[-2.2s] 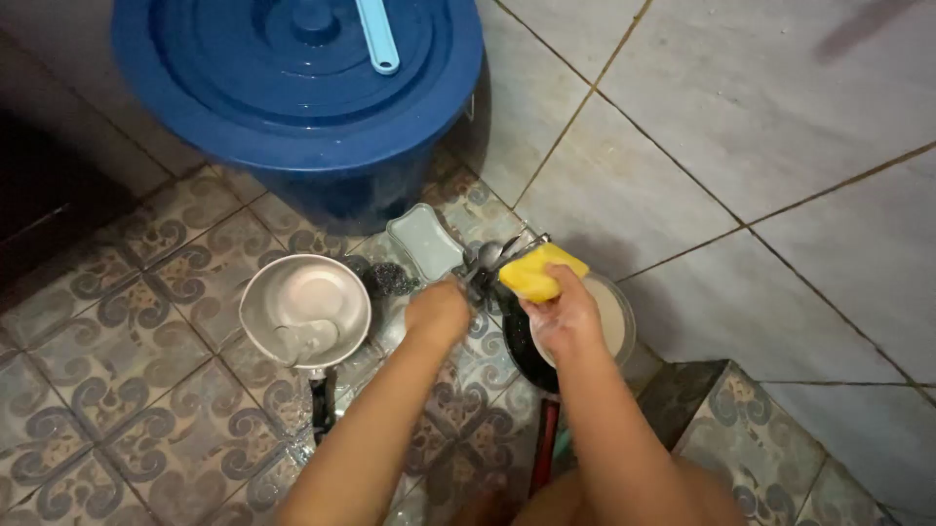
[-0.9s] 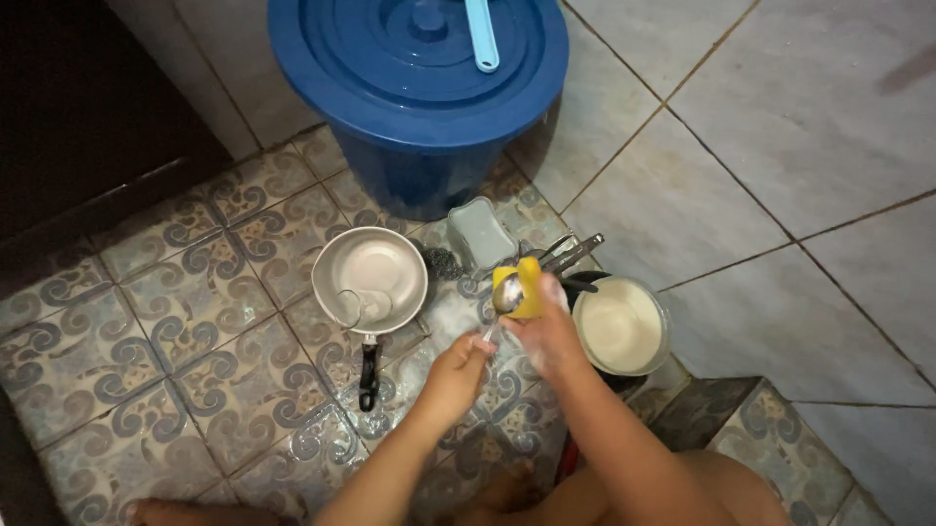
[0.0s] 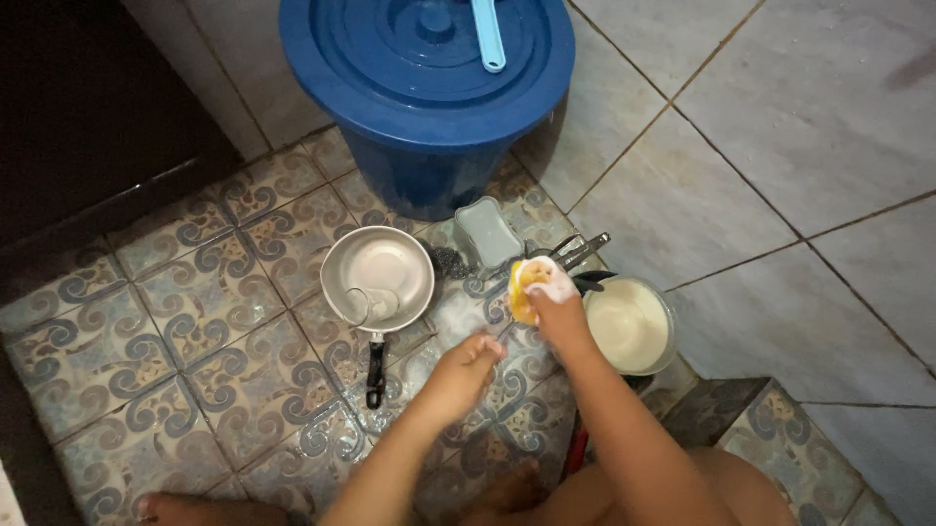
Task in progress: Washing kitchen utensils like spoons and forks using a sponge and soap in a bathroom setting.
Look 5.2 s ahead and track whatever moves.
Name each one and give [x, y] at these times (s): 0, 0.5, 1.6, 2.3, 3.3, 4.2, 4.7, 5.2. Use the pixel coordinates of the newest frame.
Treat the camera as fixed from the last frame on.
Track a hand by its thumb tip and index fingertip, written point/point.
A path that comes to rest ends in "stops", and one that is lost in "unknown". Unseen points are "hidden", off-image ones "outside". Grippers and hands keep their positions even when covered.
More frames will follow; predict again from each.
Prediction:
yellow soapy sponge: [532, 288] [532, 287] [518, 309] [524, 310] [491, 323] [477, 350] [502, 335] [515, 337]
metal spoon: [503, 330] [506, 325] hidden hidden [509, 356] [425, 283] [388, 300] [383, 323]
left hand: [496, 351]/[504, 358] [500, 345]/[508, 347] [501, 345]/[509, 350] [504, 358]/[516, 356] [479, 290]/[486, 291] [419, 282]/[424, 279] [393, 313]/[395, 326] [389, 337]/[381, 347]
right hand: [533, 289]/[528, 270] [534, 286]/[529, 267] [523, 306]/[511, 303] [530, 299]/[521, 295] [491, 320]/[481, 309] [480, 353]/[468, 344] [501, 333]/[496, 332] [509, 332]/[503, 329]

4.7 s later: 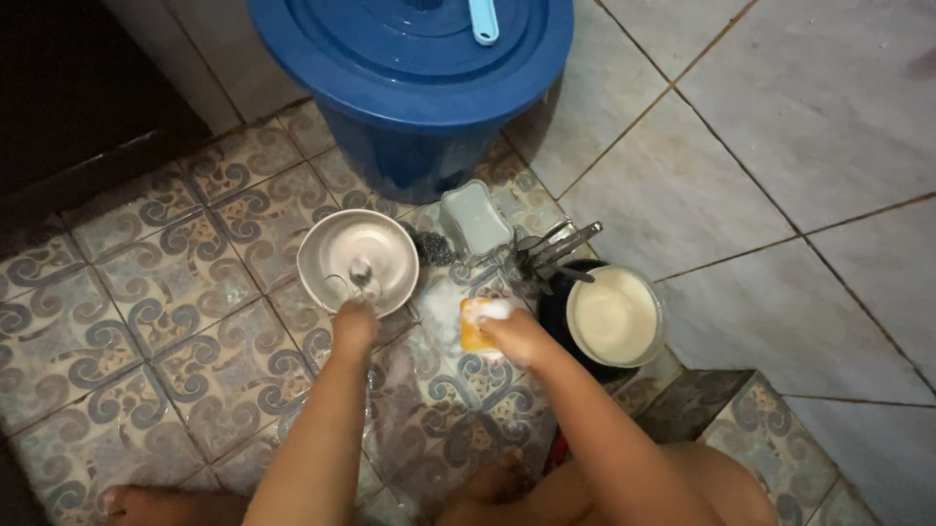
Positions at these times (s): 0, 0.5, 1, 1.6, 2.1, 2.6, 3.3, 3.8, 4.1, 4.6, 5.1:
yellow soapy sponge: [481, 323] [494, 325] [498, 324] [481, 326] [467, 362] [471, 367] [476, 375] [494, 313] [493, 299] stops
metal spoon: [360, 292] [356, 315] [345, 313] [334, 328] [315, 344] stops
metal fork: hidden hidden hidden hidden hidden hidden hidden [476, 312] [472, 311] [473, 342] [471, 337]
left hand: [368, 303]/[370, 316] [365, 328]/[357, 338] [333, 310]/[340, 328] [313, 334]/[316, 333] [455, 273]/[454, 273] [492, 301]/[489, 302] [471, 312]/[463, 312] [454, 343]/[440, 354] [453, 346]/[446, 358] [461, 358]/[453, 373] [470, 350]/[468, 354]
right hand: [480, 321]/[474, 320] [488, 321]/[482, 317] [492, 321]/[488, 314] [486, 323]/[484, 318] [466, 359]/[474, 355] [458, 385]/[465, 379] [467, 361]/[475, 359] [500, 304]/[487, 292] [515, 287]/[496, 273] [493, 296]/[485, 289] [495, 306]/[486, 291]

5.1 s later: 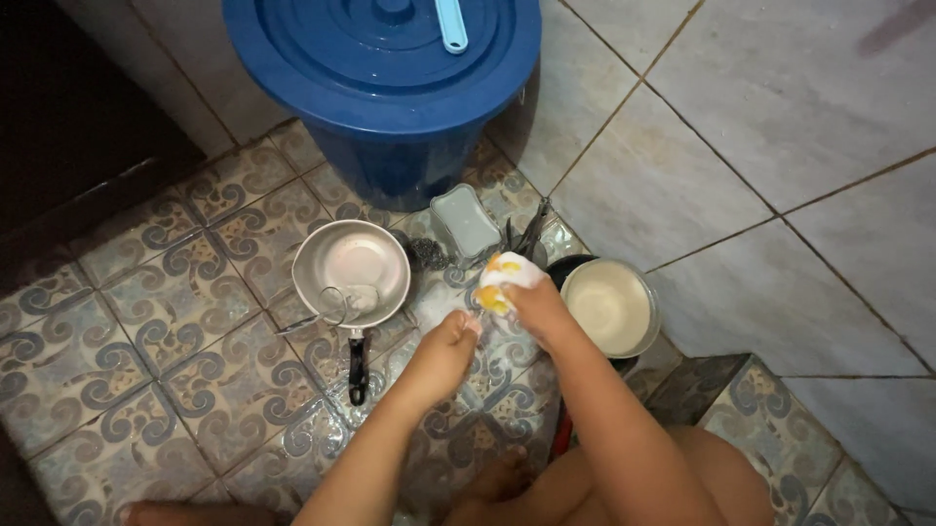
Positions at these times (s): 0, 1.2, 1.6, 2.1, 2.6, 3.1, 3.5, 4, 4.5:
yellow soapy sponge: [503, 282] [524, 293] [518, 293] [491, 335] [500, 331] [510, 328] [513, 333] [510, 338] [524, 334]
metal fork: [478, 314] [520, 278] [514, 296] [477, 286] [371, 295] [359, 302] [366, 302] [329, 353] [329, 353]
left hand: [477, 326]/[475, 330] [506, 312]/[513, 312] [489, 295]/[489, 299] [477, 263]/[487, 260] [365, 296]/[359, 294] [357, 325]/[351, 309] [369, 325]/[359, 299] [442, 288]/[437, 279] [501, 287]/[500, 287]
right hand: [503, 287]/[495, 273] [527, 269]/[512, 272] [517, 297]/[506, 287] [486, 322]/[479, 316] [501, 331]/[494, 316] [516, 320]/[507, 312] [510, 325]/[499, 313] [516, 329]/[511, 324] [542, 320]/[538, 317]

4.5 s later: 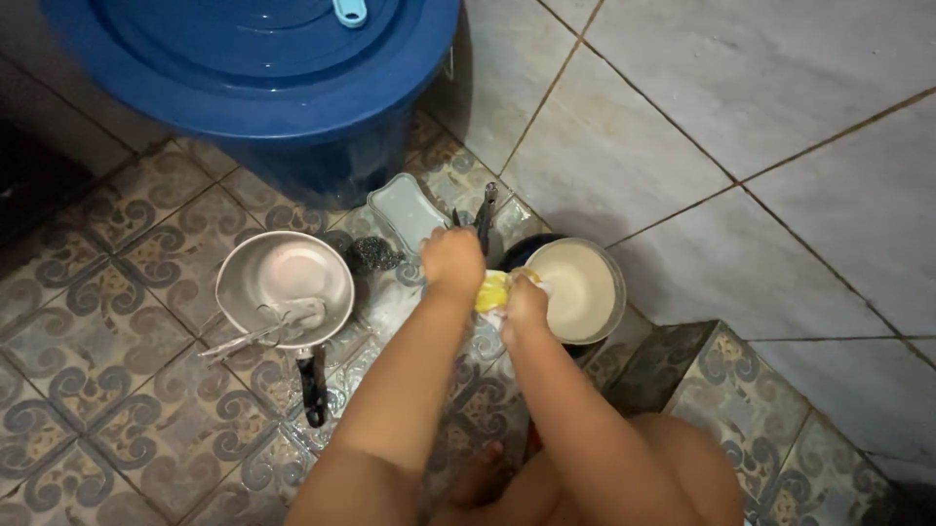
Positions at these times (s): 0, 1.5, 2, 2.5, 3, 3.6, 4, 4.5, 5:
yellow soapy sponge: [497, 289] [472, 257] [466, 262] [477, 251] [463, 258] [468, 258] [465, 256] [497, 225] [481, 240]
metal fork: hidden [459, 282] [461, 284] [466, 293] [455, 287] [460, 288] [467, 272] [481, 279] [481, 251]
left hand: [470, 243]/[468, 243] [464, 307]/[472, 314] [463, 311]/[472, 314] [464, 314]/[474, 323] [459, 304]/[470, 309] [470, 306]/[480, 308] [467, 302]/[471, 307] [474, 306]/[481, 319] [475, 285]/[485, 289]
right hand: [515, 273]/[510, 270] [506, 244]/[484, 238] [471, 264]/[448, 257] [481, 255]/[470, 236] [470, 260]/[455, 252] [478, 252]/[460, 247] [471, 263]/[459, 252] [500, 239]/[496, 218] [487, 248]/[473, 239]

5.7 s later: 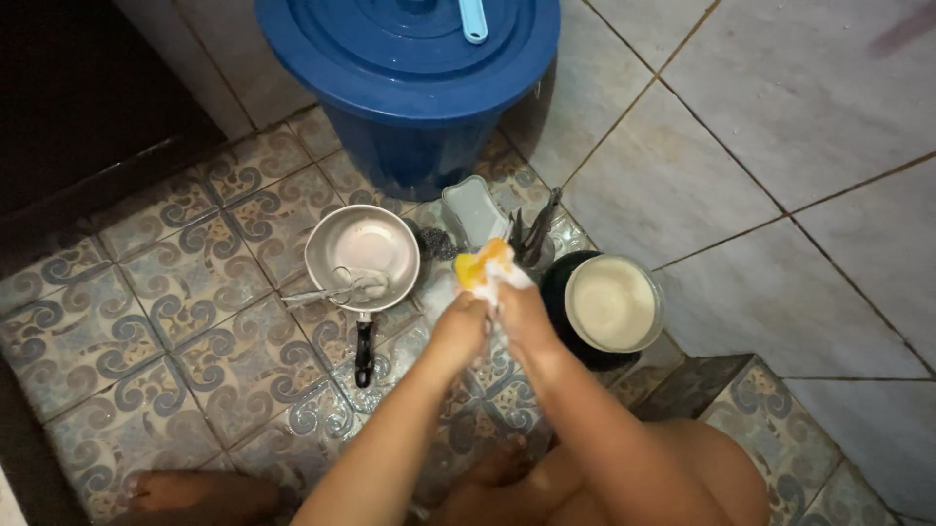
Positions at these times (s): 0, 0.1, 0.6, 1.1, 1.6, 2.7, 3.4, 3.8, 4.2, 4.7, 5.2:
yellow soapy sponge: [486, 266] [482, 264] [475, 276] [460, 325] [490, 297] [511, 308] [524, 312] [510, 315] [509, 309] [508, 298] [480, 302]
metal fork: [487, 278] [486, 275] [503, 303] [433, 225] [368, 237] [384, 252] [330, 319] stops
metal spoon: hidden hidden hidden hidden hidden hidden hidden hidden [451, 282] [458, 296] [436, 299]
left hand: [486, 305]/[495, 312] [477, 298]/[485, 308] [464, 243]/[476, 241] [391, 176]/[392, 170] [384, 248]/[381, 242] [377, 243]/[369, 253] [459, 270]/[452, 274] [472, 288]/[462, 292] [460, 306]/[460, 304] [442, 316]/[430, 316] [425, 334]/[417, 333]
right hand: [493, 270]/[484, 262] [490, 274]/[478, 263] [478, 287]/[467, 271] [468, 329]/[453, 314] [495, 296]/[482, 298] [516, 306]/[515, 290] [517, 309]/[517, 309] [508, 311]/[509, 312] [504, 305]/[509, 305] [525, 296]/[513, 295] [498, 308]/[491, 273]

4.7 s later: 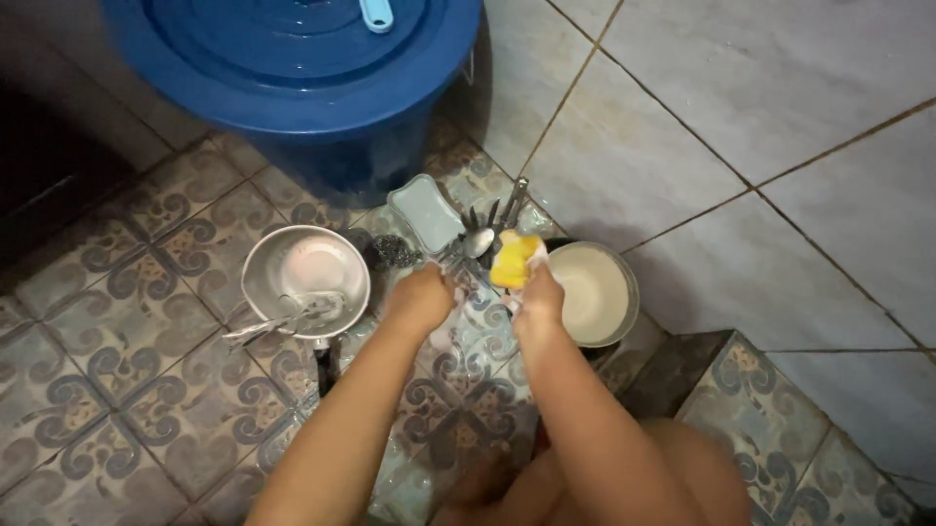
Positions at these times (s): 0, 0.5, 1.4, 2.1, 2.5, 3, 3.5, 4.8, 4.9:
yellow soapy sponge: [516, 260] [485, 265] [502, 247] [500, 251] [490, 269] [549, 244] [494, 259] [507, 252] [518, 252]
metal spoon: [464, 259] [439, 263] [460, 281] [474, 288] [474, 292] [487, 270] [479, 274] [484, 278] [486, 281]
left hand: [447, 280]/[435, 281] [428, 299]/[420, 298] [447, 306]/[439, 305] [469, 319]/[461, 320] [464, 321]/[458, 322] [479, 307]/[472, 308] [476, 303]/[470, 308] [470, 298]/[482, 301] [470, 296]/[483, 299]
right hand: [534, 257]/[522, 256] [505, 270]/[496, 234] [499, 246]/[504, 236] [490, 256]/[503, 256] [482, 278]/[479, 274] [555, 250]/[552, 234] [489, 270]/[484, 252] [518, 252]/[501, 247] [530, 245]/[512, 242]

